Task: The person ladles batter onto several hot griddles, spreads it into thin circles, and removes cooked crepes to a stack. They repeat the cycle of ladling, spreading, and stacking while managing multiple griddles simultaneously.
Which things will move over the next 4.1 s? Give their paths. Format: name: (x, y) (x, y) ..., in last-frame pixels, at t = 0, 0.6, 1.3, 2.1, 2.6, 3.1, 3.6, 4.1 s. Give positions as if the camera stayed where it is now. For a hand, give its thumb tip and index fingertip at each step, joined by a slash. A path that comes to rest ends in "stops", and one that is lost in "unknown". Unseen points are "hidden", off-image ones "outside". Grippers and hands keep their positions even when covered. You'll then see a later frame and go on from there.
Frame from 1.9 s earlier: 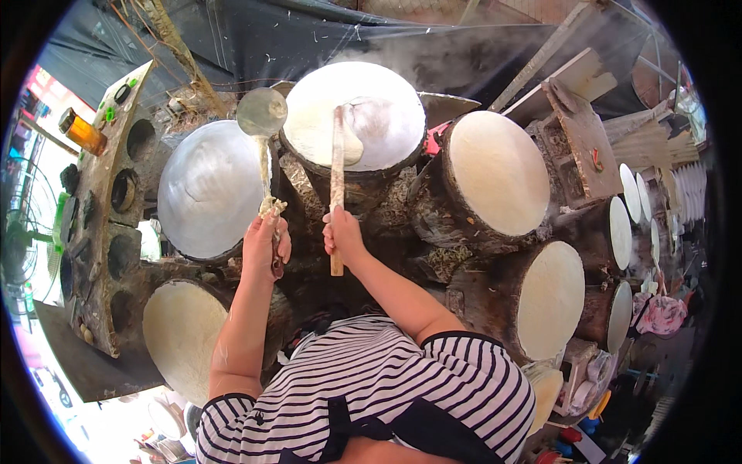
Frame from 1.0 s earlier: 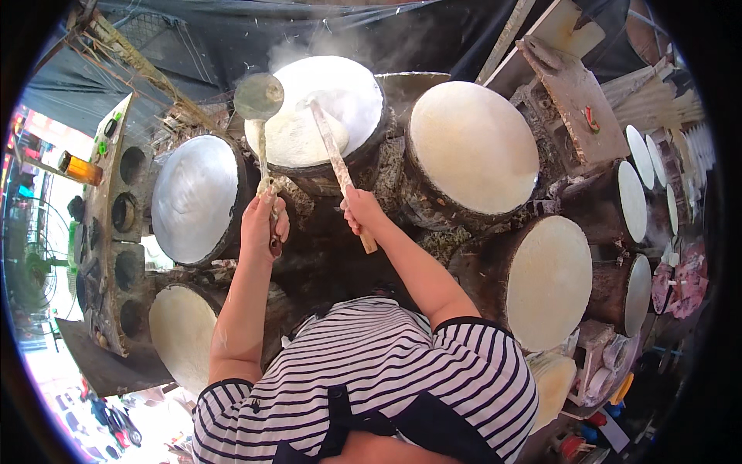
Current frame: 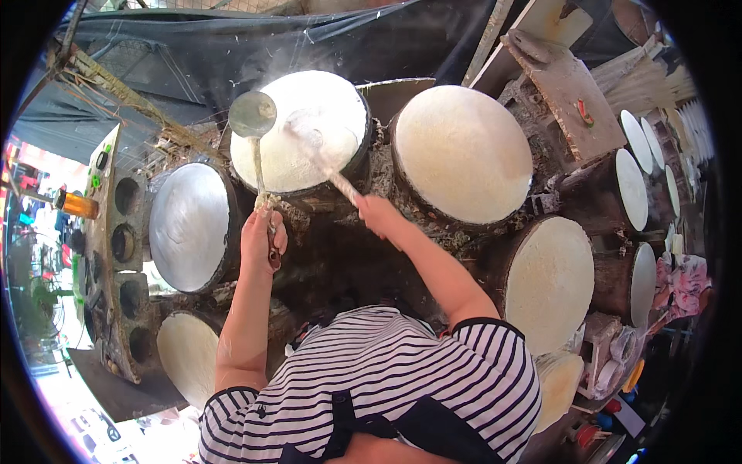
metal ladle: (257, 160) (240, 157) (259, 148) (253, 149) (237, 158) (267, 146) (220, 142) (162, 169)
long wooden-handled spatula: (342, 183) (356, 113) (358, 118) (343, 148) (330, 133) (310, 171) (327, 142) (334, 138)
left hand: (264, 204)/(271, 216) (243, 200)/(253, 207) (262, 190)/(268, 201) (259, 186)/(266, 194) (251, 192)/(256, 202) (273, 183)/(271, 179) (204, 168)/(204, 177) (153, 212)/(156, 226)
right hand: (361, 202)/(362, 206) (373, 139)/(376, 139) (364, 165)/(369, 146) (351, 187)/(355, 165) (347, 163)/(339, 145) (311, 203)/(316, 183) (340, 176)/(340, 160) (358, 157)/(352, 144)

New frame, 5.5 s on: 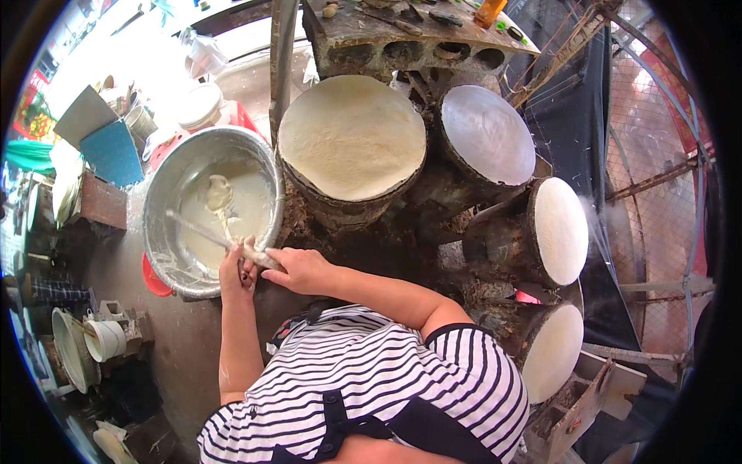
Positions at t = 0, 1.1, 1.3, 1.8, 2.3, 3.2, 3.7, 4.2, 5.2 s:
metal ladle: (225, 226) (209, 221) (209, 212) (227, 243) (215, 231) (207, 257) (202, 289) (207, 297) (194, 273)
long wooden-handled spatula: (232, 246) (219, 246) (213, 238) (239, 247) (221, 235) (210, 279) (205, 297) (218, 301) (196, 278)
thin round crepe: (351, 137) (346, 176) (344, 271) outside outside outside outside outside hidden
thin round crepe: (471, 447) (471, 447) (471, 447) (471, 447) (471, 447) (471, 447) (472, 460) outside (332, 449)
left hand: (235, 241)/(244, 241) (207, 235)/(213, 232) (203, 228)/(211, 226) (226, 252)/(234, 247) (214, 229)/(223, 226) (197, 265)/(205, 265) (193, 308)/(198, 292) (205, 303)/(211, 291) (190, 284)/(192, 272)
right hand: (278, 267)/(279, 250) (370, 224)/(370, 222) (372, 316)/(377, 312) outside outside (446, 387)/(467, 392) outside/(467, 463) outside outside

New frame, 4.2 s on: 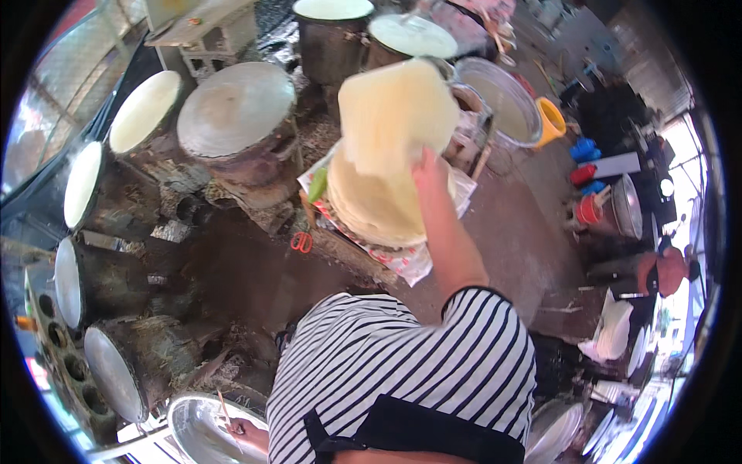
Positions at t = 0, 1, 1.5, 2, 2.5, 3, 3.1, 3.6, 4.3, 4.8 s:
metal ladle: (228, 425) (234, 439) (236, 436) (245, 453) (234, 439) (220, 440) (216, 438) (185, 417) (202, 398) (212, 419)
long wooden-handled spatula: (227, 415) (239, 436) (241, 433) (253, 445) (242, 426) (221, 425) (216, 420) (182, 400) (202, 395) (211, 408)
thin round crepe: (398, 116) (404, 194) (404, 194) (404, 194) hidden hidden hidden hidden hidden hidden
steel wool scrubber: hidden hidden hidden (38, 350) (38, 350) (38, 350) (38, 350) (38, 350) hidden (65, 304)
left hand: (236, 425)/(221, 423) (247, 439)/(236, 440) (246, 435)/(244, 438) (250, 453)/(254, 455) (240, 437)/(237, 432) (224, 436)/(221, 433) (221, 434)/(219, 432) (184, 413)/(184, 409) (207, 406)/(202, 401) (216, 421)/(213, 415)
right hand: (420, 155)/(425, 143) (319, 114)/(326, 114) (314, 92)/(321, 99) (322, 101)/(330, 107) (198, 263)/(199, 264) (77, 292)/(83, 289) (61, 301)/(67, 301) (38, 342)/(34, 342) unknown

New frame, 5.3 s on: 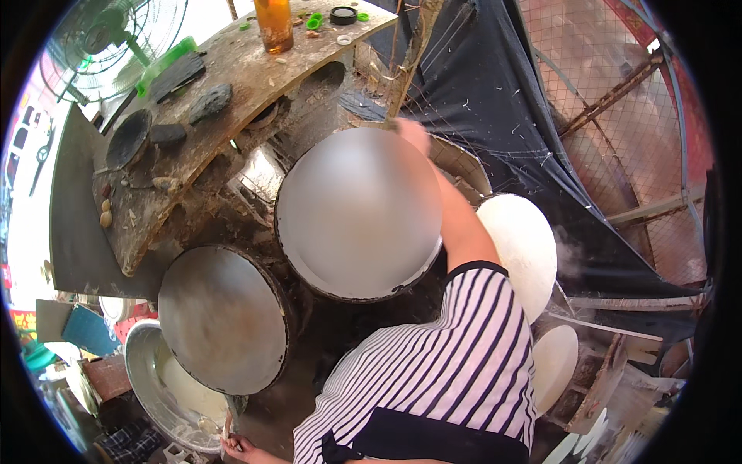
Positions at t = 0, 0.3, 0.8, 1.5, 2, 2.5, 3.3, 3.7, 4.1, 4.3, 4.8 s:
metal ladle: (218, 434) (213, 433) (206, 426) (201, 428) (213, 433) (215, 427) (208, 424) (217, 433) (218, 440) (220, 438) (208, 428)
long wooden-handled spatula: (226, 432) (221, 427) (213, 423) (215, 426) (226, 428) (228, 423) (218, 424) (228, 430) (230, 442) (228, 438) (223, 427)
steel wool scrubber: (377, 147) (417, 154) (438, 189) (322, 302) (245, 53) (244, 68) stops
dark gray scouring stone: (210, 103) (210, 103) (210, 103) (210, 103) (210, 103) (209, 111) (432, 187) (363, 141) (343, 140) (424, 154) (367, 304)
left hand: (219, 435)/(227, 440) (215, 435)/(222, 440) (206, 430)/(208, 431) (204, 433)/(211, 439) (217, 438)/(220, 439) (220, 436)/(219, 431) (210, 430)/(210, 427) (220, 440)/(224, 442) (224, 448)/(228, 450) (221, 444)/(225, 446) (213, 435)/(216, 437)
right hand: (390, 136)/(395, 130) (415, 153)/(421, 148) (435, 192)/(446, 187) (326, 298)/(329, 285) (240, 63)/(252, 41) (210, 102)/(235, 109) (434, 203)/(434, 184) (366, 149)/(363, 138) (349, 145)/(343, 136) (421, 159)/(421, 148) (378, 315)/(373, 300)

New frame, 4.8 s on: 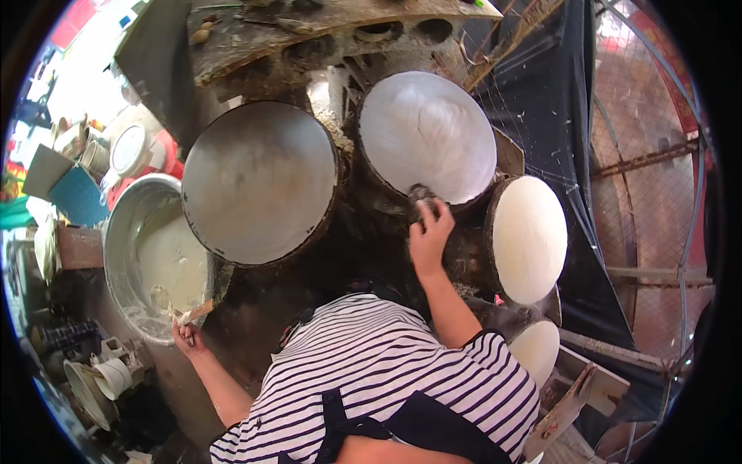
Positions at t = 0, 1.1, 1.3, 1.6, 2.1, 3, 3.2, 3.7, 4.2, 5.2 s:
metal ladle: (170, 312) (174, 322) (181, 324) (179, 307) (172, 309) (164, 310) (167, 300) (175, 292) (79, 330) (177, 310)
long wooden-handled spatula: (188, 316) (198, 332) (202, 330) (210, 306) (212, 309) (191, 270) (182, 272) (200, 285) (95, 278) (199, 297)
dark gray scouring stone: (422, 197) (252, 97) (287, 82) outside hidden hidden hidden hidden hidden hidden
left hand: (173, 322)/(175, 324) (185, 338)/(187, 332) (189, 334)/(190, 326) (191, 320)/(193, 316) (189, 317)/(194, 309) (178, 313)/(184, 317) (182, 304)/(188, 307) (188, 295)/(187, 300) (106, 349)/(110, 346) (192, 321)/(193, 324)
right hand: (420, 222)/(422, 202) (263, 112)/(258, 100) (302, 85)/(298, 74) outside (202, 296)/(199, 285) (202, 271)/(205, 269) (200, 269)/(203, 268) (210, 286)/(214, 282) (121, 278)/(116, 270) (209, 295)/(213, 293)

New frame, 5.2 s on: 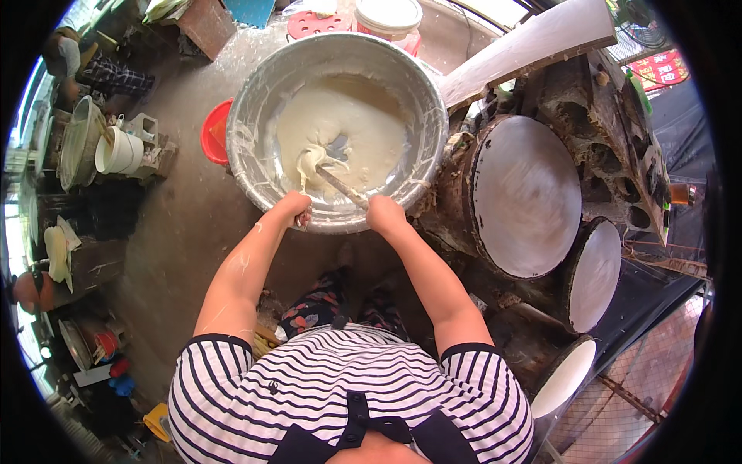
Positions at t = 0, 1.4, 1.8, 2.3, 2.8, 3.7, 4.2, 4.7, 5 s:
metal ladle: (304, 180) (284, 157) (286, 161) (285, 162) (279, 164) (279, 185) (243, 165) (247, 159) (445, 174)
long wooden-handled spatula: (357, 200) (381, 241) (381, 208) (367, 227) (379, 241) (417, 209) (391, 217) (390, 186) (494, 249)
left hand: (309, 205)/(309, 210) (268, 182)/(262, 198) (277, 180)/(273, 192) (268, 186)/(265, 197) (264, 185)/(262, 196) (272, 210)/(267, 218) (213, 193)/(207, 218) (224, 198)/(221, 210) (384, 215)/(385, 221)
right hand: (374, 212)/(375, 211) (400, 267)/(395, 269) (401, 245)/(394, 245) (383, 249)/(379, 250) (393, 274)/(387, 273) (430, 263)/(435, 249) (404, 249)/(398, 252) (403, 220)/(407, 217) (478, 289)/(475, 283)

